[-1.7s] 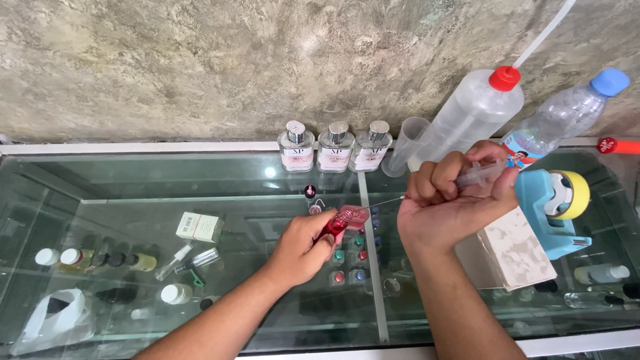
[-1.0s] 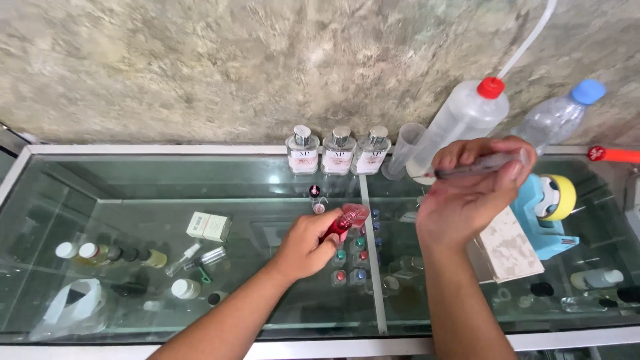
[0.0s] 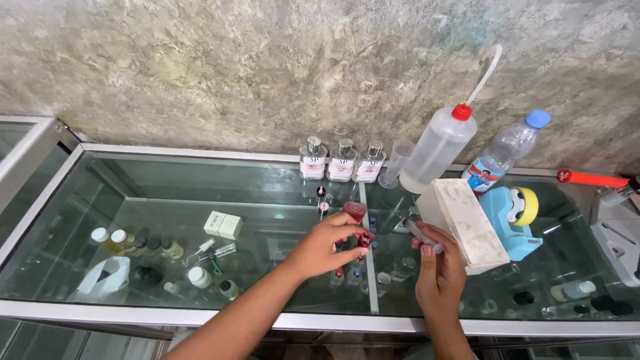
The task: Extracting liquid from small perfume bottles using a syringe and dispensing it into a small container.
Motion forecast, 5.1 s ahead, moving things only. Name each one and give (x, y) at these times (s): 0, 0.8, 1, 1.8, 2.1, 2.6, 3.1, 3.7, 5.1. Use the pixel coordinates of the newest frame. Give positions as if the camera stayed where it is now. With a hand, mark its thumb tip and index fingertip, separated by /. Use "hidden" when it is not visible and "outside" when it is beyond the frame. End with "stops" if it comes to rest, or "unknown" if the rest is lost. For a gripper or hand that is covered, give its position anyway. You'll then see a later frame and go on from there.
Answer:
clear plastic syringe: (423, 236) (432, 240) (453, 213) (427, 162) (425, 162) (421, 161) (446, 168) (429, 175) (398, 174)
black spray pump head: (321, 191) (321, 191) (321, 191) (337, 178) (341, 183) (342, 187) (342, 187) (342, 188) (343, 193)
left hand: (366, 251)/(369, 236) (313, 224)/(319, 222) (318, 197)/(319, 179) (340, 183)/(342, 169) (340, 191)/(347, 175) (341, 194)/(348, 178) (339, 196)/(346, 177) (340, 196)/(347, 179) (344, 197)/(350, 185)
right hand: (427, 246)/(422, 232) (441, 253)/(436, 236) (484, 224)/(473, 207) (455, 159)/(447, 144) (454, 162)/(444, 158) (451, 160)/(440, 157) (487, 168)/(470, 160) (460, 170)/(447, 171) (420, 172)/(406, 166)

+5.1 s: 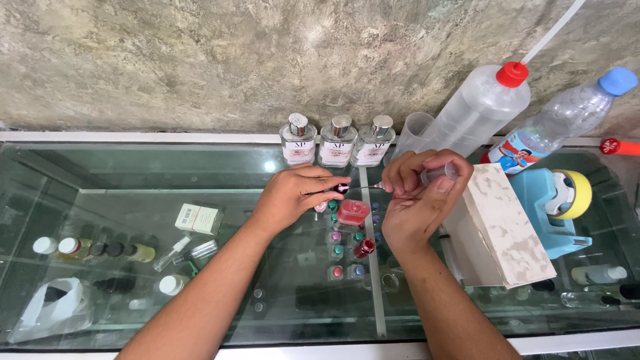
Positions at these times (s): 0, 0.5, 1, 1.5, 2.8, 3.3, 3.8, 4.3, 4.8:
clear plastic syringe: (420, 179) (488, 177) (477, 189) (486, 186) (442, 265) hidden hidden hidden hidden
slim dark red perfume bottle: (364, 248) (364, 248) (364, 248) (364, 248) (364, 248) (364, 248) (362, 257) (373, 269) (373, 271)
black spray pump head: (340, 188) (338, 182) (336, 179) (334, 177) (347, 291) (360, 281) (370, 273) (379, 267) (378, 272)
small translucent cap: hidden hidden hidden hidden hidden (424, 257) (386, 264) (398, 253) (399, 259)
left hand: (341, 197)/(348, 181) (336, 195)/(345, 175) (336, 193)/(343, 174) (333, 190)/(340, 171) (355, 308)/(360, 277) (375, 284)/(351, 254) (375, 275)/(371, 257) (383, 289)/(381, 263) (383, 287)/(382, 269)
right hand: (452, 175)/(430, 163) (558, 174)/(516, 154) (546, 186)/(505, 177) (527, 192)/(515, 176) (417, 300)/(404, 277) (428, 262)/(422, 242) (375, 265)/(381, 254) (382, 260)/(405, 228) (384, 264)/(397, 253)

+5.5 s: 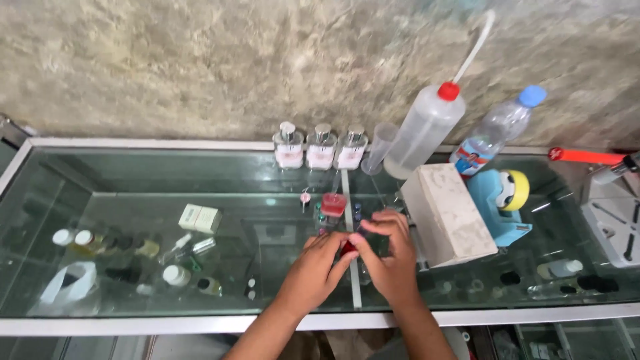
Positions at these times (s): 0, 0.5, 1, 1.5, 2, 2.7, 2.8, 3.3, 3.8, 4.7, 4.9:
clear plastic syringe: hidden hidden hidden hidden (384, 256) (412, 248) (436, 238) (419, 134) (379, 152) (374, 160) (378, 160)
slim dark red perfume bottle: (347, 248) (347, 245) (346, 244) (377, 177) (387, 174) stops
square bottle of red liquid: (333, 204) (333, 204) (333, 204) (333, 204) (333, 204) (333, 204) (333, 204) (333, 204) (337, 208) (352, 227) (354, 226)
small translucent cap: (364, 229) (353, 228) (361, 231) (372, 161) (391, 160) (401, 168) (401, 168) hidden hidden hidden hidden
left hand: (354, 253)/(353, 244) (351, 254)/(348, 238) (353, 253)/(349, 240) (387, 187)/(373, 184) (389, 173)/(381, 168) (326, 211)/(326, 229) (318, 225)/(318, 219) (339, 223)/(325, 189) (335, 216)/(332, 203) (350, 239)/(348, 223) (352, 237)/(351, 221)
right hand: (355, 237)/(362, 227) (359, 239)/(358, 225) (375, 235)/(373, 220) (379, 257)/(378, 243) (380, 263)/(375, 253) (403, 254)/(414, 239) (424, 230)/(440, 225) (441, 126)/(427, 114) (398, 130)/(381, 132) (387, 130)/(372, 134) (393, 130)/(375, 135)

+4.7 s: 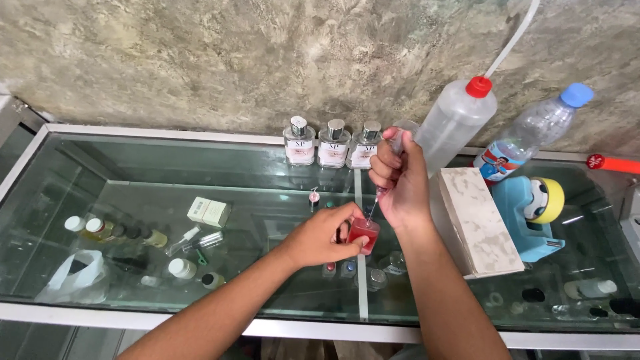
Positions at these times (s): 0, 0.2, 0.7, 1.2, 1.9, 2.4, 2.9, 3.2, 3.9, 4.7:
clear plastic syringe: (390, 165) (395, 166) (407, 165) (390, 165) (401, 157) (404, 163) (417, 169) (421, 169) (417, 162) (413, 174)
right hand: (406, 133)/(390, 137) (413, 133)/(393, 137) (431, 136)/(407, 142) (406, 138)/(390, 134) (428, 130)/(409, 130) (427, 129)/(413, 118) (456, 127)/(439, 129) (465, 128)/(446, 130) (451, 132)/(441, 120) (447, 138)/(436, 142)

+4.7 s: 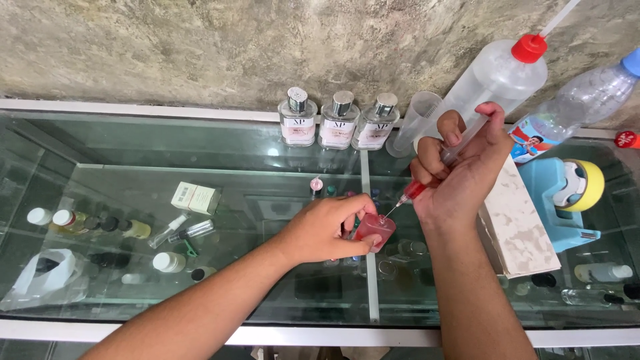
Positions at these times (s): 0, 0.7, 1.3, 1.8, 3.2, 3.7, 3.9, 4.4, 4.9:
clear plastic syringe: (442, 161) (447, 161) (427, 156) (434, 150) (454, 157) (449, 161) (439, 153) (437, 150) (455, 155)
right hand: (491, 117)/(476, 122) (479, 130)/(481, 125) (452, 133)/(450, 116) (465, 114)/(441, 108) (504, 121)/(472, 141) (478, 132)/(469, 137) (479, 133)/(457, 135) (477, 112)/(448, 110) (527, 117)/(463, 105)

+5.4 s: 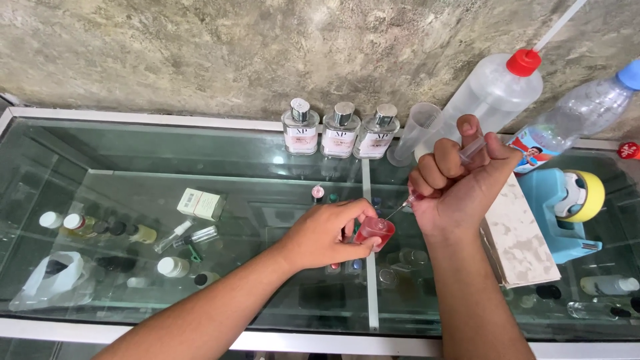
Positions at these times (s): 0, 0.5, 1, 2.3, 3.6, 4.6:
clear plastic syringe: (450, 168) (443, 167) (439, 161) (447, 164) (522, 266) (420, 262)
square bottle of red liquid: (375, 233) (375, 230) (376, 233) (370, 223) (371, 241) (368, 262)
left hand: (372, 244)/(372, 224) (373, 242)/(374, 222) (375, 243)/(375, 221) (370, 243)/(368, 224) (371, 250)/(370, 233) (428, 237)/(433, 282)
right hand: (497, 132)/(469, 135) (490, 142)/(465, 134) (473, 129)/(455, 120) (480, 144)/(460, 148) (568, 289)/(577, 281) (411, 309)/(421, 300)

